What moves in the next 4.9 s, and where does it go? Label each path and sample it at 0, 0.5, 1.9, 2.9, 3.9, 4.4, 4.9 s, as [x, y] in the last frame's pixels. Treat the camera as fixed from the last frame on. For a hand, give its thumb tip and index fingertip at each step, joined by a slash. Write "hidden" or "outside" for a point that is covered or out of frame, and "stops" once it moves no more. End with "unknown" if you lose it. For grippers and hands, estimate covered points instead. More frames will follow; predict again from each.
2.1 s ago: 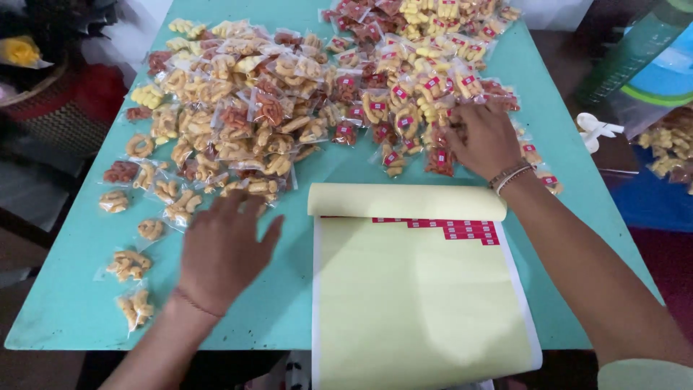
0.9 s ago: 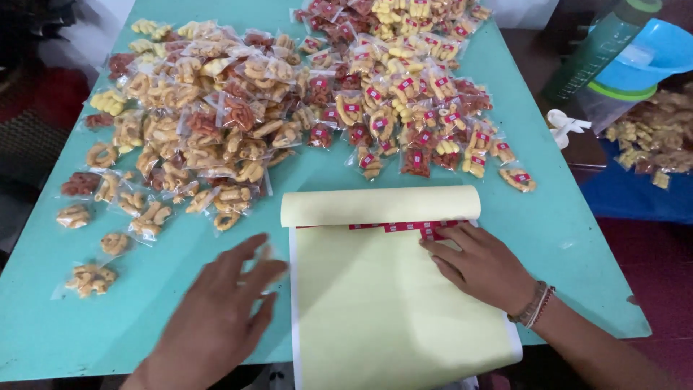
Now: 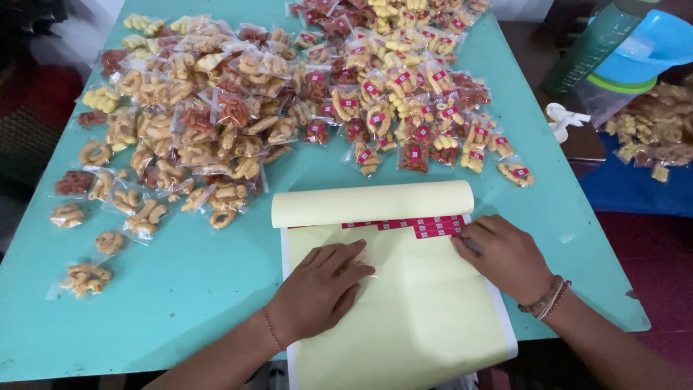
right hand: [455, 244]/[465, 241] [458, 244]/[468, 246] [463, 243]/[475, 254] [458, 250]/[464, 246] [468, 243]/[463, 237] [470, 246]/[456, 239] [470, 247]/[469, 247]

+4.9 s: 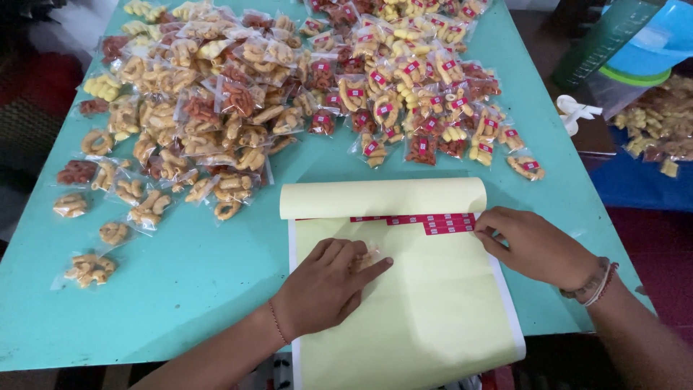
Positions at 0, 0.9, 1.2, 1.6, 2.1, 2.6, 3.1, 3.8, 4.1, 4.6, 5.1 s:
clear packet of tan snacks: [369, 258] [375, 259] [373, 259] [391, 265] [401, 287] [404, 288] [403, 288] [405, 291] stops
small red label sticker: hidden [467, 240] [458, 251] [449, 255] [437, 275] [423, 298] [403, 289] [399, 297] [397, 285] [410, 281] [407, 292]
left hand: [363, 283]/[387, 263] [363, 274]/[374, 264] [357, 277]/[373, 266] [379, 278]/[384, 247] [389, 300]/[399, 267] [393, 303]/[402, 269] [400, 303]/[400, 280] [398, 304]/[395, 282] [394, 293]/[395, 268] [401, 300]/[400, 283] [404, 301]/[405, 282]
right hand: [477, 241]/[476, 241] [471, 252]/[465, 251] [458, 259]/[458, 261] [448, 266]/[458, 267] [440, 298]/[446, 285] [432, 302]/[422, 304] [426, 300]/[401, 291] [424, 307]/[395, 288] [411, 310]/[403, 279] [418, 285]/[419, 288] [416, 291]/[422, 301]

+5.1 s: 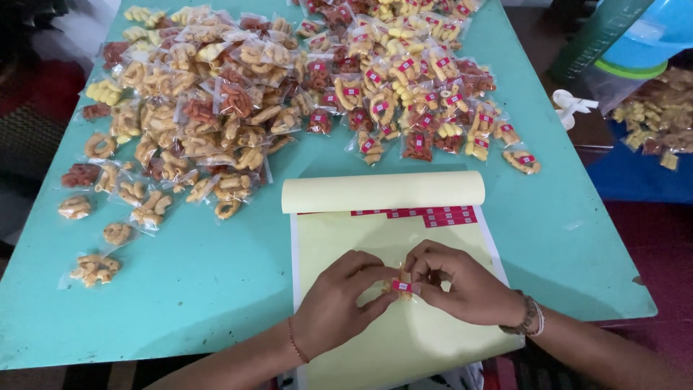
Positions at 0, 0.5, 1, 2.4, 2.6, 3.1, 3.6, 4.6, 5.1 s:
right hand: [412, 285]/[419, 294] [408, 282]/[410, 286] [408, 281]/[408, 286] [406, 285]/[404, 268] [406, 284]/[403, 269] [409, 284]/[405, 270] [407, 285]/[405, 271] [406, 286]/[401, 271] [406, 285]/[399, 271]

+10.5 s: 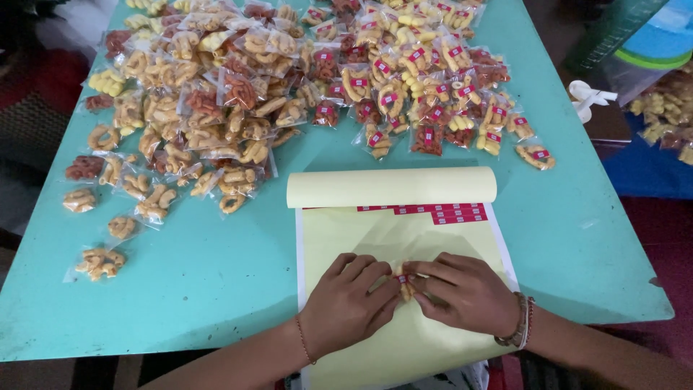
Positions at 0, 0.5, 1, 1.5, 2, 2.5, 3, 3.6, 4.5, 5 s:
clear packet of tan snacks: [404, 284] [402, 283] [402, 281] [408, 278] [466, 118] hidden hidden hidden hidden hidden
clear packet of tan snacks: [101, 262] [101, 262] [101, 262] [101, 262] [101, 262] [103, 263] [105, 264] [168, 207] [364, 273] [369, 267]
left hand: [398, 291]/[393, 286] [396, 291]/[390, 290] [398, 292]/[391, 286] [395, 290]/[383, 285] [386, 313]/[389, 288] [205, 199]/[176, 194] [136, 261]/[103, 224] [205, 210]/[155, 182] [355, 290]/[375, 247] [371, 282]/[366, 261]
right hand: [411, 289]/[410, 281] [411, 289]/[410, 280] [413, 288]/[413, 283] [417, 289]/[409, 273] [487, 132]/[483, 108] [449, 68]/[449, 58] [481, 86]/[469, 64] [433, 236]/[438, 222] [439, 221]/[448, 225] [442, 219]/[449, 221]

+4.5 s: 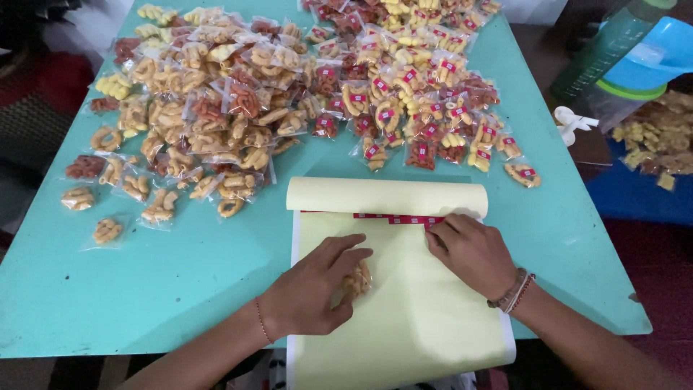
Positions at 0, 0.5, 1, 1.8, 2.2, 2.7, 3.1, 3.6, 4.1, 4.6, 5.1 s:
clear packet of tan snacks: [357, 278] [362, 273] [372, 274] [397, 288] stops
small red label sticker: hidden hidden [436, 231] [411, 272] [413, 273] [411, 274] [407, 277] stops
left hand: [347, 297]/[368, 255] [363, 289]/[359, 268] [357, 315]/[373, 273] [383, 348]/[409, 300] [378, 351]/[402, 294] [380, 355]/[408, 301] stops
right hand: [431, 233]/[439, 238] [434, 231]/[440, 234] [439, 232]/[445, 232] [411, 272]/[416, 271] [413, 276]/[418, 274] [417, 273]/[418, 271] [415, 279]/[416, 274] [413, 278]/[415, 273] [413, 277]/[414, 273] [411, 283]/[414, 280] [410, 288]/[414, 285]

